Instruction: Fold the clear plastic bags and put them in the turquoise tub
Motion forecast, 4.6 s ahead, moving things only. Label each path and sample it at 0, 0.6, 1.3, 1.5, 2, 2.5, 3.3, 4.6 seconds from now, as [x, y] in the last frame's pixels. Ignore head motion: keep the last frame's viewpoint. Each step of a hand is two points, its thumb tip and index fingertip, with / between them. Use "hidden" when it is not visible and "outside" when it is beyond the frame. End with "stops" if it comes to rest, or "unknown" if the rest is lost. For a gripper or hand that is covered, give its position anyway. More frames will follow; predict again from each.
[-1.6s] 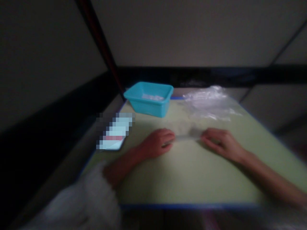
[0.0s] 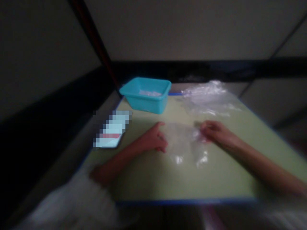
left hand: [168, 145]/[166, 126] [158, 122]/[154, 113] [159, 125]/[159, 120] [160, 124]/[160, 120] [168, 132]/[170, 122] [165, 131]/[166, 123] [184, 146]/[181, 125] [164, 118]/[174, 125]
right hand: [198, 130]/[202, 132] [200, 143]/[193, 129] [201, 155]/[189, 126] [198, 152]/[189, 126] [194, 148]/[186, 125] [193, 148]/[186, 126] [185, 147]/[181, 124] [200, 132]/[190, 132]

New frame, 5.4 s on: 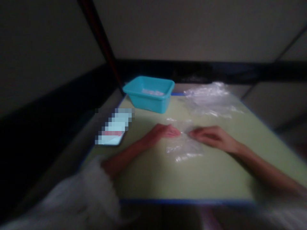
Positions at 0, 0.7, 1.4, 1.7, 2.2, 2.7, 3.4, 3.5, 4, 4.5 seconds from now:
clear plastic bag: [184, 139] [183, 140] [182, 139] [183, 139] [181, 135] [182, 137] [180, 134] [181, 133] [181, 131] [183, 135]
left hand: [175, 124]/[179, 135] [175, 125]/[179, 134] [175, 126]/[179, 135] [175, 125]/[179, 135] [175, 125]/[179, 135] [175, 127]/[180, 137] [165, 124]/[165, 135] [164, 124]/[164, 134] [163, 133]/[163, 129] [164, 146]/[168, 131]
right hand: [201, 140]/[194, 141] [206, 155]/[211, 160] [208, 156]/[203, 157] [205, 152]/[204, 155] [203, 144]/[195, 142] [204, 148]/[196, 145] [199, 138]/[204, 143] [197, 135]/[202, 139] [194, 131]/[200, 134] [197, 135]/[203, 137]

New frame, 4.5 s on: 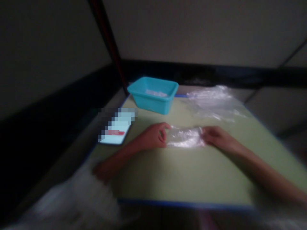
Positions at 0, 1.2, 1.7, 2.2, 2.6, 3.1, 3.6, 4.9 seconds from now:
left hand: [166, 147]/[170, 132] [169, 149]/[171, 135] [169, 129]/[169, 123] [167, 131]/[170, 124] [171, 129]/[173, 124] [208, 154]/[193, 132] [201, 154]/[188, 133] [186, 155]/[179, 134]
right hand: [200, 138]/[205, 140] [203, 133]/[201, 132] [192, 151]/[189, 130] [193, 151]/[190, 128] [192, 154]/[190, 129] [193, 155]/[189, 130] [194, 155]/[190, 130] [195, 152]/[192, 129]

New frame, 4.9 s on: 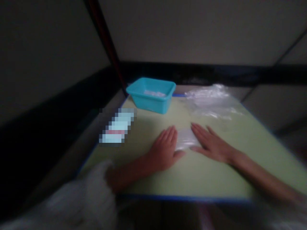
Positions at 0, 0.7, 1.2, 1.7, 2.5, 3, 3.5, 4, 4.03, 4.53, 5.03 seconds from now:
clear plastic bag: [186, 139] [186, 138] [181, 140] [180, 142] [180, 142] [180, 142] [180, 143] [180, 142] [180, 142] [181, 141] [181, 139]
left hand: [184, 153]/[177, 133] [170, 150]/[177, 130] [157, 131]/[162, 119] [174, 145]/[176, 129] [175, 155]/[179, 134] [176, 159]/[179, 135] [175, 159]/[179, 135] [176, 158]/[178, 135] [176, 159]/[178, 135] [177, 159]/[182, 138] [177, 159]/[176, 149]
right hand: [193, 150]/[190, 128] [201, 128]/[197, 132] [199, 146]/[202, 152] [197, 156]/[198, 161] [194, 161]/[195, 164] [193, 160]/[193, 165] [193, 162]/[193, 166] [192, 160]/[194, 165] [192, 160]/[194, 165] [192, 156]/[194, 160] [196, 151]/[194, 153]

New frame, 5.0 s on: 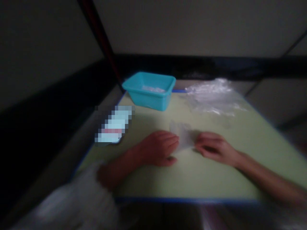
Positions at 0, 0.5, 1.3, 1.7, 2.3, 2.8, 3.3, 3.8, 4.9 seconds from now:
left hand: [178, 158]/[177, 147] [177, 149]/[181, 147] [177, 145]/[180, 141] [175, 133]/[173, 138] [176, 132]/[173, 128] [176, 131]/[173, 126] [180, 142]/[183, 127] [181, 147]/[180, 130] [179, 147]/[181, 130]
right hand: [198, 150]/[196, 152] [195, 161]/[190, 152] [194, 143]/[193, 146] [190, 129]/[193, 133] [192, 132]/[189, 128] [179, 150]/[178, 129] [179, 152]/[179, 126] unknown

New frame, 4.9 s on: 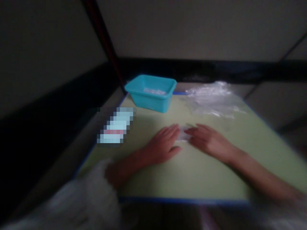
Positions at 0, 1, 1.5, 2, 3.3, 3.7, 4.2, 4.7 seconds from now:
clear plastic bag: [182, 134] [187, 132] [187, 132] [186, 136] [184, 132] [183, 129] [178, 111] [178, 110]
left hand: [179, 149]/[181, 132] [180, 135]/[178, 138] [181, 136]/[180, 138] [181, 137]/[184, 132] [180, 140]/[181, 123] [176, 130]/[175, 117] [148, 97]/[146, 100] [145, 94]/[146, 98]
right hand: [192, 143]/[187, 142] [194, 130]/[196, 122] [190, 133]/[188, 128] [189, 135]/[186, 131] [187, 135]/[185, 127] [184, 130]/[183, 124] [180, 111]/[178, 106] [181, 108]/[178, 102]

